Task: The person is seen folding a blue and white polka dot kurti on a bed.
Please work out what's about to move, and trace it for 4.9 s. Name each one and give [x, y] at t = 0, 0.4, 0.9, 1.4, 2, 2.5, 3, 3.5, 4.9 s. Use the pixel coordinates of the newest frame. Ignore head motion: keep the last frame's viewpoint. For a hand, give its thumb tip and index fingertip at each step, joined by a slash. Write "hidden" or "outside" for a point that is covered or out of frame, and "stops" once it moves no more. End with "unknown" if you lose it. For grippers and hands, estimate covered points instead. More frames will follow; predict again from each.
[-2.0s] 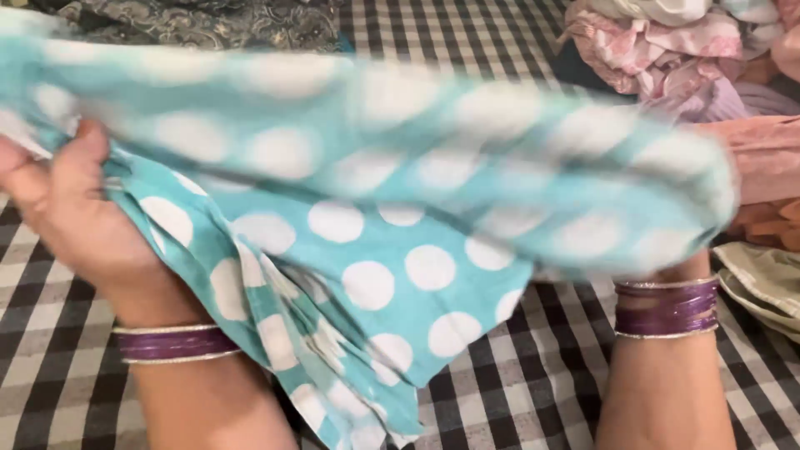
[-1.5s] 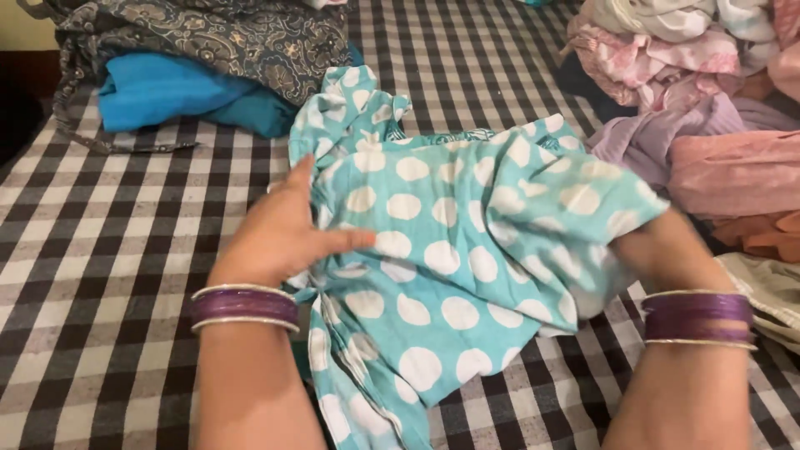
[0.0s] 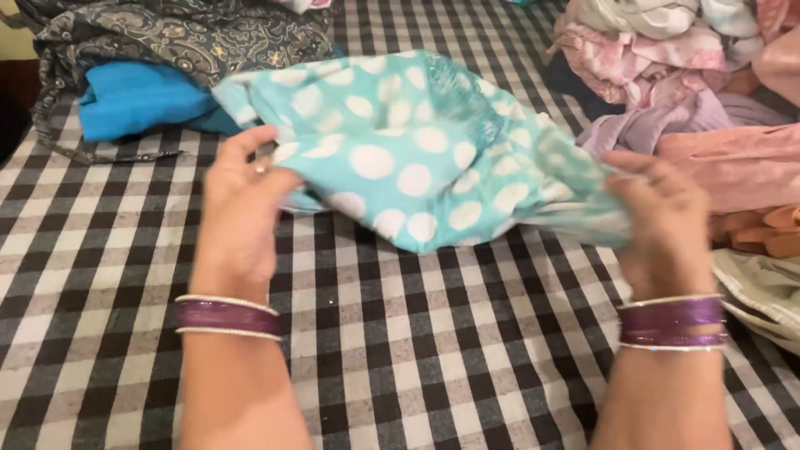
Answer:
turquoise and white polka dot kurti: [419, 156] [423, 175] [422, 231] [424, 233] [423, 257] [423, 256] [415, 262] [417, 255] [417, 274]
left hand: [297, 167]/[278, 131] [109, 179]/[101, 160] [341, 177]/[317, 161] [273, 180]/[248, 167] [276, 258]/[206, 200] [266, 242]/[231, 210] [319, 215]/[293, 197] [295, 239]/[256, 199] [419, 218]/[366, 169]
right hand: [600, 181]/[598, 160] outside/[755, 171] [501, 218]/[515, 197] [536, 213]/[556, 200] [647, 185]/[669, 190] [559, 262]/[590, 232] [546, 303]/[547, 228] [615, 276]/[630, 246] [568, 198]/[612, 197]

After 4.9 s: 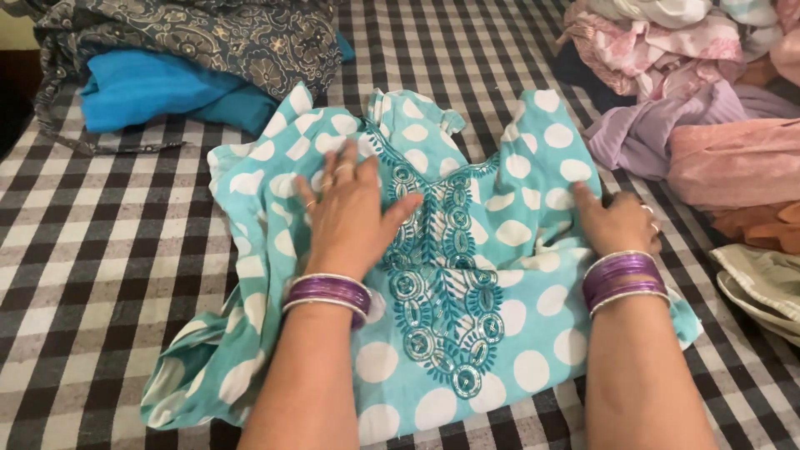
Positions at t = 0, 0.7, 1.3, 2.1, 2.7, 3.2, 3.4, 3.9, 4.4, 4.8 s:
turquoise and white polka dot kurti: [419, 269] [430, 268] [423, 265] [416, 268] [418, 269] [427, 280] [424, 288] [425, 291] [423, 299] [418, 297]
left hand: [422, 212]/[367, 161] [435, 192]/[425, 180] [382, 150]/[363, 107] [461, 220]/[439, 215] [445, 209]/[425, 216] [446, 276]/[439, 245] [456, 284]/[464, 202] [453, 291]/[458, 252] [448, 298]/[452, 280] [449, 295]/[452, 277]
right hand: [575, 191]/[620, 190] [546, 228]/[541, 212] [464, 262]/[471, 193] [480, 215]/[493, 187] [602, 178]/[618, 173] [498, 230]/[501, 209] [509, 263]/[510, 237] [700, 169]/[757, 152] [496, 248]/[486, 218] [635, 168]/[632, 168]

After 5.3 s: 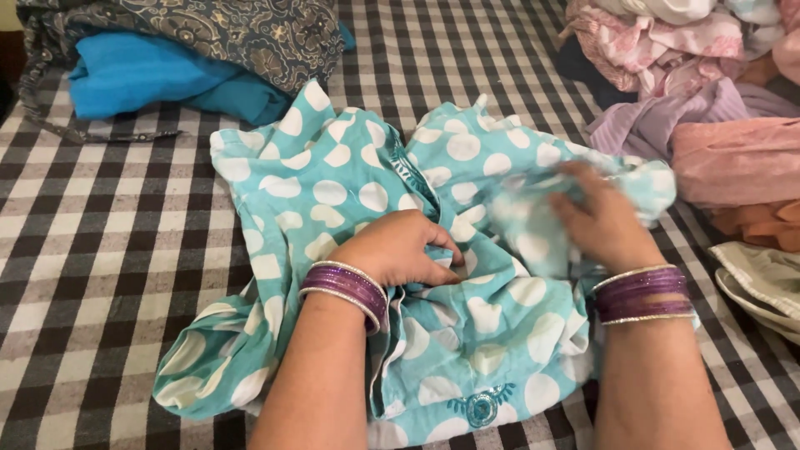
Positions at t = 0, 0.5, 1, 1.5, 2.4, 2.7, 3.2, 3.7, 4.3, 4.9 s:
turquoise and white polka dot kurti: [419, 290] [429, 278] [433, 274] [423, 265] [439, 266] [439, 267] [428, 269] [427, 249] [434, 252] [429, 267]
left hand: [454, 289]/[455, 264] [462, 254]/[459, 202] [464, 248]/[455, 212] [280, 189]/[247, 183] [378, 169]/[333, 162] [390, 165]/[388, 163] [272, 144]/[197, 142] [298, 128]/[262, 69] [335, 184]/[319, 140] [344, 241]/[337, 233]
right hand: [553, 202]/[554, 176] [579, 234]/[584, 213] [536, 239]/[532, 224] [487, 208]/[496, 195] [466, 297]/[461, 262] [463, 312]/[453, 267] [510, 192]/[513, 199] [587, 151]/[594, 144] [494, 365]/[449, 286] [505, 214]/[535, 188]

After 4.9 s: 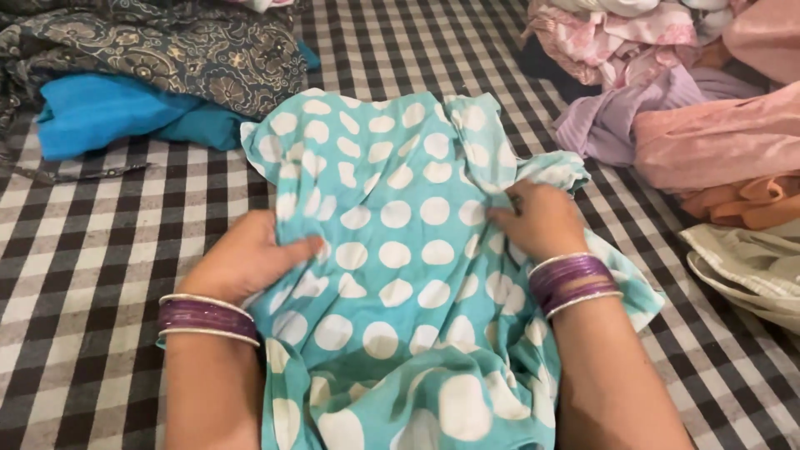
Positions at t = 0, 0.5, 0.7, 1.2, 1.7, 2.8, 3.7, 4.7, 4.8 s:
turquoise and white polka dot kurti: [412, 275] [411, 277] [412, 279] [409, 282] [421, 297] [425, 291] [424, 294] [431, 301] [438, 302]
left hand: [324, 256]/[318, 248] [284, 223]/[271, 201] [273, 252]/[272, 242] [255, 187]/[205, 180] [203, 212]/[161, 237] [378, 207]/[410, 114] [435, 217]/[459, 197] [305, 180]/[296, 167] [307, 185]/[304, 167]
right hand: [485, 217]/[513, 189] [557, 222]/[585, 227] [549, 210]/[566, 202] [548, 199]/[580, 160] [574, 219]/[597, 231] [475, 264]/[460, 259] [530, 161]/[530, 158] [602, 192]/[612, 183] [620, 160]/[623, 147]

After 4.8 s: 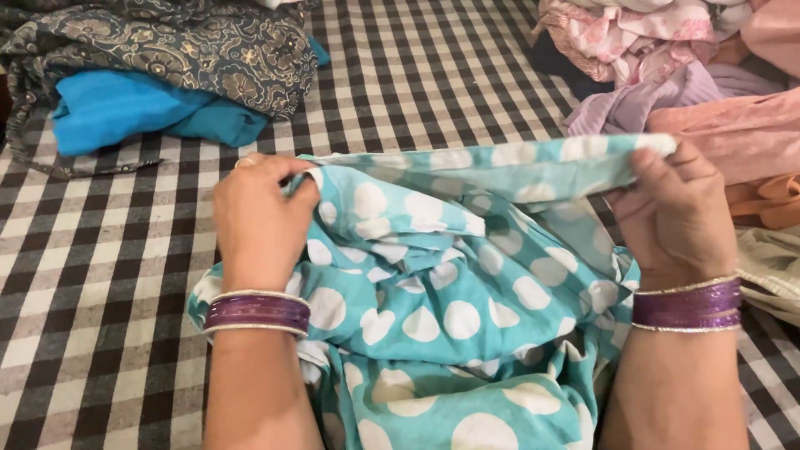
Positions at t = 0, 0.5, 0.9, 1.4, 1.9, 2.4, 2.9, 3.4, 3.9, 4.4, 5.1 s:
turquoise and white polka dot kurti: [444, 300] [436, 294] [434, 293] [434, 294] [436, 296] [445, 301] [451, 307] [438, 314] [467, 321] [482, 259] [392, 283]
left hand: [314, 183]/[311, 165] [390, 198]/[380, 195] [395, 208]/[343, 174] [354, 195]/[327, 183] [414, 154]/[426, 143] [506, 181]/[444, 223] [511, 183]/[474, 202] [525, 220]/[470, 238] [484, 317]/[411, 292] [350, 125]/[349, 114] [581, 257]/[538, 127]
right hand: [629, 157]/[631, 145] [609, 143]/[603, 144] [585, 153]/[584, 147] [572, 159]/[573, 149] [561, 161]/[563, 149] [542, 173]/[535, 157] [526, 185]/[511, 169] [525, 206]/[523, 186] [717, 153]/[714, 179] [752, 172]/[749, 160] [532, 215]/[522, 197]

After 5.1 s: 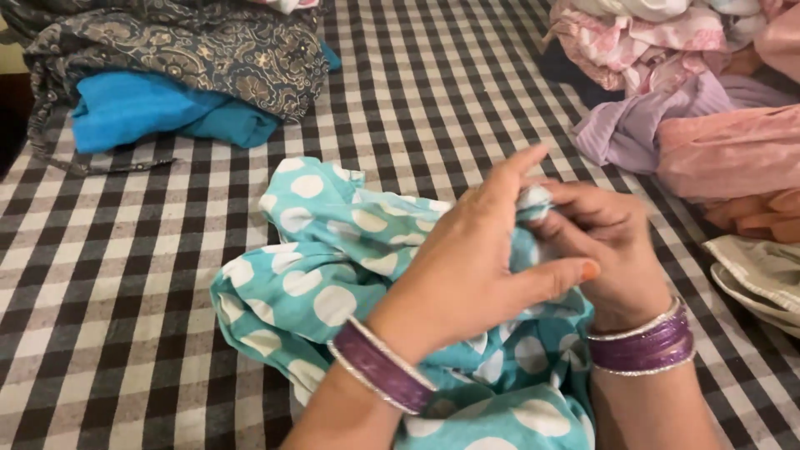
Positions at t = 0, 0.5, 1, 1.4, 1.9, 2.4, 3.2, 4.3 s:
turquoise and white polka dot kurti: [400, 288] [468, 315] [470, 298] [472, 304] [473, 310] [459, 308] [448, 314] [447, 319]
left hand: [589, 264]/[547, 137] [466, 279]/[472, 252] [345, 200]/[389, 202] [413, 218]/[428, 183] [414, 252]/[410, 232] [306, 266]/[292, 258] [461, 197]/[443, 166] [441, 216]/[435, 214]
right hand: [537, 222]/[528, 204] [789, 157]/[764, 132] outside/[758, 122] outside/[753, 139] outside/[766, 151] [792, 171]/[780, 151] [574, 201]/[599, 136] [540, 191]/[533, 179]

